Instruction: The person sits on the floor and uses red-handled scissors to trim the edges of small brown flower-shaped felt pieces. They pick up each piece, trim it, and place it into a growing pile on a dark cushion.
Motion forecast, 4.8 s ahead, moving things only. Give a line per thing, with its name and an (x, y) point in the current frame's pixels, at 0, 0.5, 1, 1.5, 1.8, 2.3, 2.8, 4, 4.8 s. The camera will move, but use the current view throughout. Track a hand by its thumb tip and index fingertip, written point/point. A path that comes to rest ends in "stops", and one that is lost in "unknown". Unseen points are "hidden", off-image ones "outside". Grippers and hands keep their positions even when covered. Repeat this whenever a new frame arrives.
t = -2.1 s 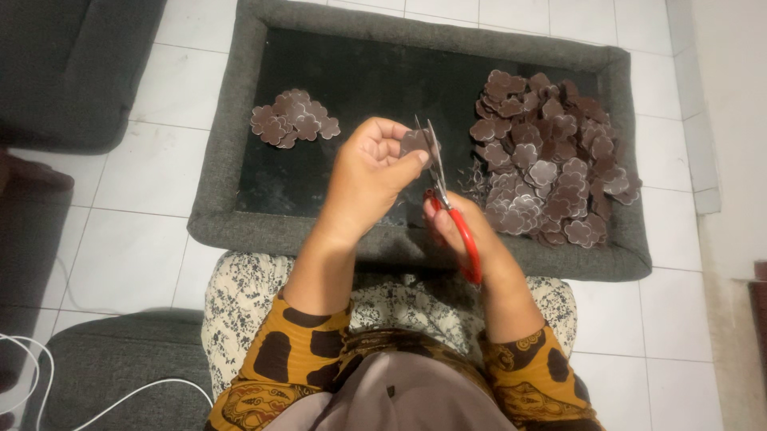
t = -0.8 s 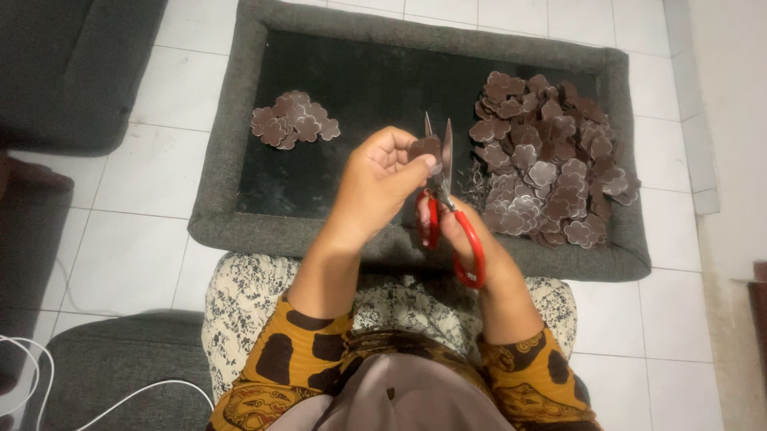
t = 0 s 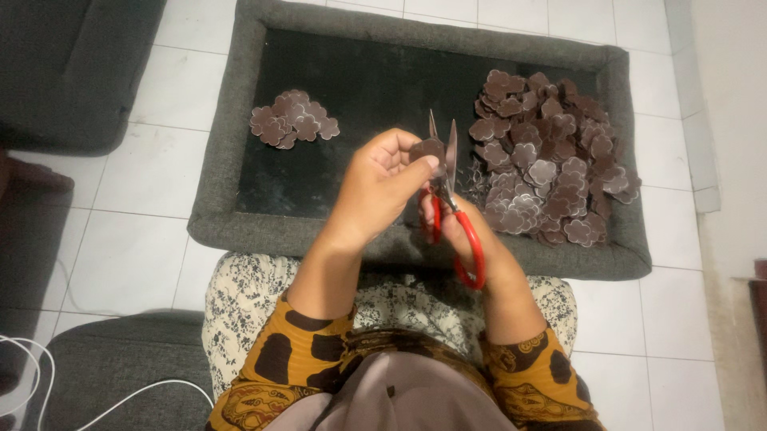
red-handled scissors: (446, 195) (447, 196) (449, 197) (450, 197) (448, 200) (452, 195) (455, 197) (452, 193) (469, 154)
brown flower-shaped felt piece: (428, 154) (428, 154) (435, 164) (434, 163) (433, 169) (437, 165) (439, 166) (432, 161) (412, 149)
right hand: (448, 219)/(427, 220) (448, 217)/(428, 217) (451, 216)/(426, 215) (444, 213)/(425, 207) (451, 219)/(424, 212) (442, 207)/(431, 211) (455, 215)/(427, 216) (454, 204)/(436, 219) (428, 181)/(432, 182)

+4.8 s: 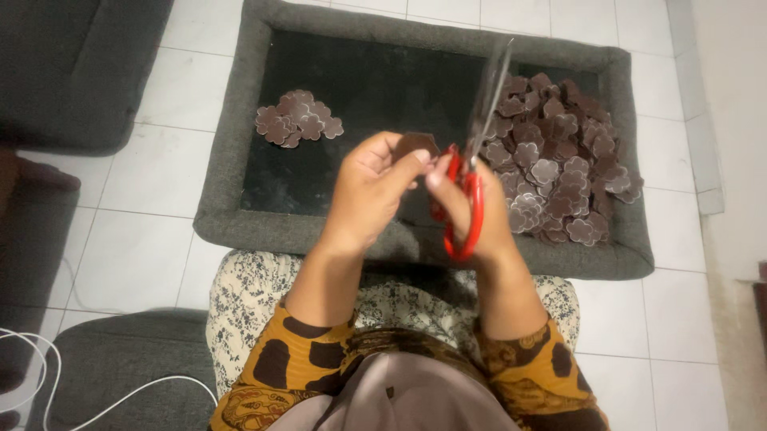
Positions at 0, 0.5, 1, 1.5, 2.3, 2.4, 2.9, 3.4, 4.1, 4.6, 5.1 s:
red-handled scissors: (472, 153) (436, 198) (437, 192) (441, 192) (443, 195) (443, 195) (440, 199) (440, 202) (437, 206) (441, 204) (444, 206)
left hand: (422, 155)/(425, 149) (415, 147)/(410, 139) (420, 144)/(416, 141) (422, 145)/(420, 144) (422, 146)/(419, 145) (420, 146)/(418, 144) (414, 144)/(415, 140) (413, 150)/(410, 138) (417, 157)/(409, 136) (422, 157)/(412, 137) (425, 159)/(416, 142)
right hand: (432, 180)/(435, 181) (419, 218)/(409, 216) (426, 209)/(416, 209) (434, 203)/(417, 216) (439, 204)/(423, 218) (439, 206)/(424, 219) (435, 210)/(422, 219) (436, 217)/(425, 226) (434, 229)/(422, 229) (436, 224)/(425, 226) (439, 219)/(428, 228)

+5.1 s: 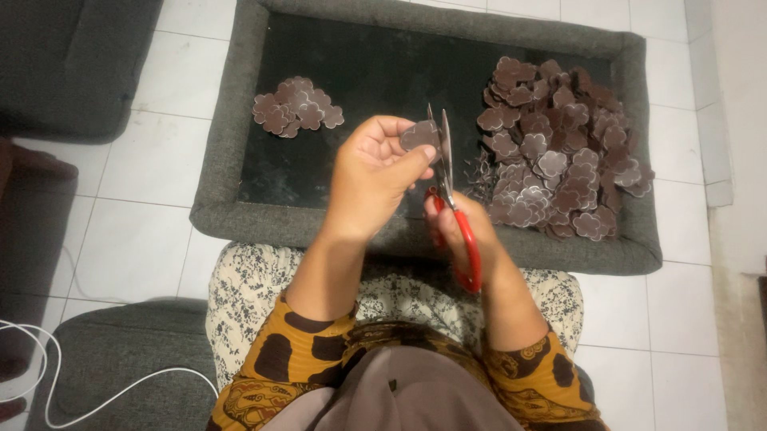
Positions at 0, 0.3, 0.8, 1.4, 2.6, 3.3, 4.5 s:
brown flower-shaped felt piece: (419, 136) (418, 138) (414, 144) (417, 148) (423, 149) (439, 156) (443, 169)
left hand: (429, 149)/(420, 131) (426, 150)/(417, 132) (419, 154)/(402, 124) (421, 163)/(406, 130) (426, 157)/(419, 144) (443, 165)/(443, 160) (444, 172)/(439, 171)
right hand: (443, 211)/(431, 221) (443, 213)/(433, 223) (438, 218)/(432, 227) (437, 228)/(433, 229) (443, 224)/(431, 224) (458, 223)/(430, 218) (445, 200)/(438, 215)

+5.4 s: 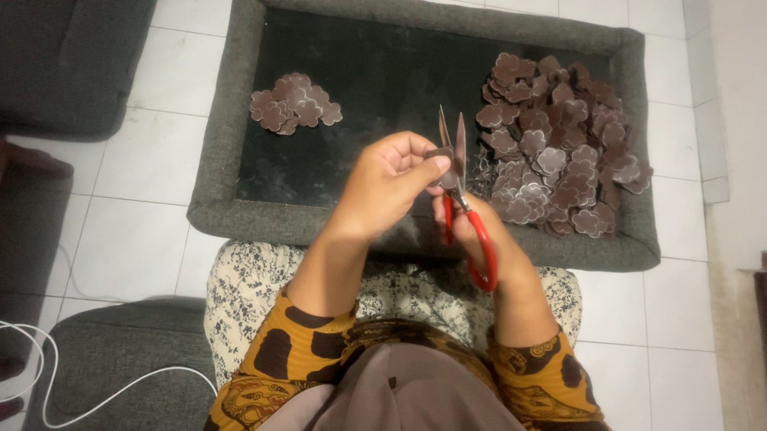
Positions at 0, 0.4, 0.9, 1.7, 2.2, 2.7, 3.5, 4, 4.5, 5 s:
brown flower-shaped felt piece: (441, 165) (440, 167) (432, 166) (425, 159) (416, 157) (419, 146) (420, 143) (423, 142) stops
left hand: (442, 163)/(443, 164) (441, 162)/(442, 162) (434, 163)/(437, 160) (431, 155)/(434, 157) (426, 156)/(427, 156) (429, 154)/(431, 143) (431, 153)/(422, 130) (431, 153)/(422, 128) (428, 152)/(417, 125) (427, 152)/(409, 122)
right hand: (464, 222)/(429, 199) (458, 214)/(445, 222) (452, 216)/(448, 224) (450, 217)/(441, 222) (444, 207)/(447, 223) (447, 218)/(434, 220) (449, 221)/(430, 221) (448, 215)/(437, 220) (450, 218)/(443, 222) (449, 216)/(443, 223)

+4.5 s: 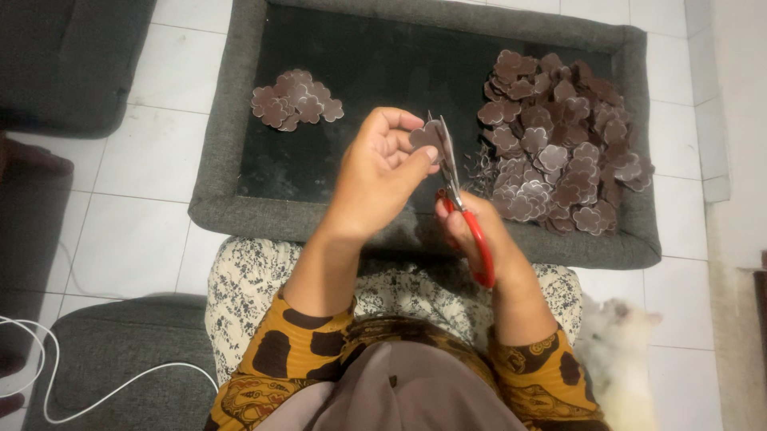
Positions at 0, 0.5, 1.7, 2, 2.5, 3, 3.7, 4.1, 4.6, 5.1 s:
brown flower-shaped felt piece: (428, 138) (428, 138) (432, 149) (432, 151) (433, 152) (440, 158) (447, 167) (445, 168) (443, 167) (431, 163)
left hand: (430, 151)/(419, 125) (429, 151)/(412, 122) (437, 163)/(423, 134) (437, 162)/(426, 139) (439, 162)/(431, 146) (444, 161)/(441, 153) (449, 168)/(448, 162) (446, 167)/(441, 165) (443, 164)/(437, 161) (433, 159)/(429, 155)
right hand: (452, 217)/(444, 221) (451, 216)/(445, 222) (456, 228)/(438, 226) (455, 225)/(437, 223) (458, 229)/(439, 225) (460, 225)/(434, 215) (468, 225)/(438, 222) (467, 219)/(446, 221) (455, 211)/(444, 219) (451, 212)/(440, 218)

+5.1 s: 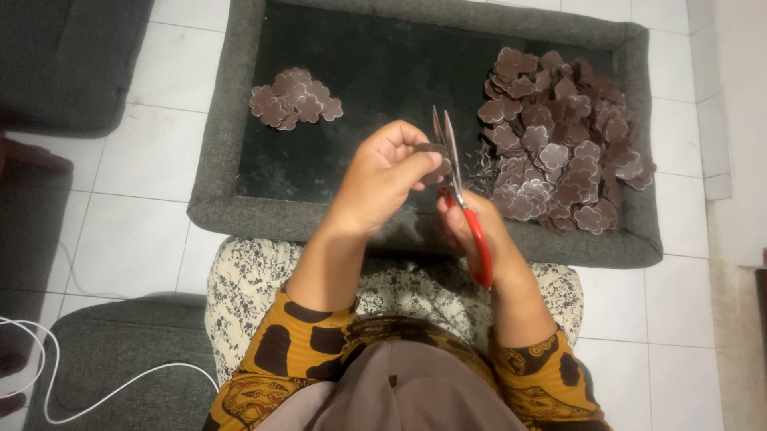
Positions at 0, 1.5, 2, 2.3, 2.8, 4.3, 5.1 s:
red-handled scissors: (457, 196) (448, 184) (441, 170) (443, 170) (439, 173) (446, 188) (449, 190)
brown flower-shaped felt piece: (431, 159) (417, 132) (413, 122) (415, 123) (410, 123) (418, 133) (426, 143)
left hand: (433, 154)/(430, 151) (426, 138)/(426, 129) (423, 130)/(418, 115) (426, 130)/(419, 116) (423, 131)/(418, 115) (423, 145)/(410, 121) (428, 146)/(420, 134)
right hand: (452, 209)/(441, 214) (447, 200)/(430, 209) (437, 184)/(427, 197) (438, 183)/(431, 197) (430, 189)/(431, 197) (438, 208)/(441, 214) (449, 214)/(432, 213)

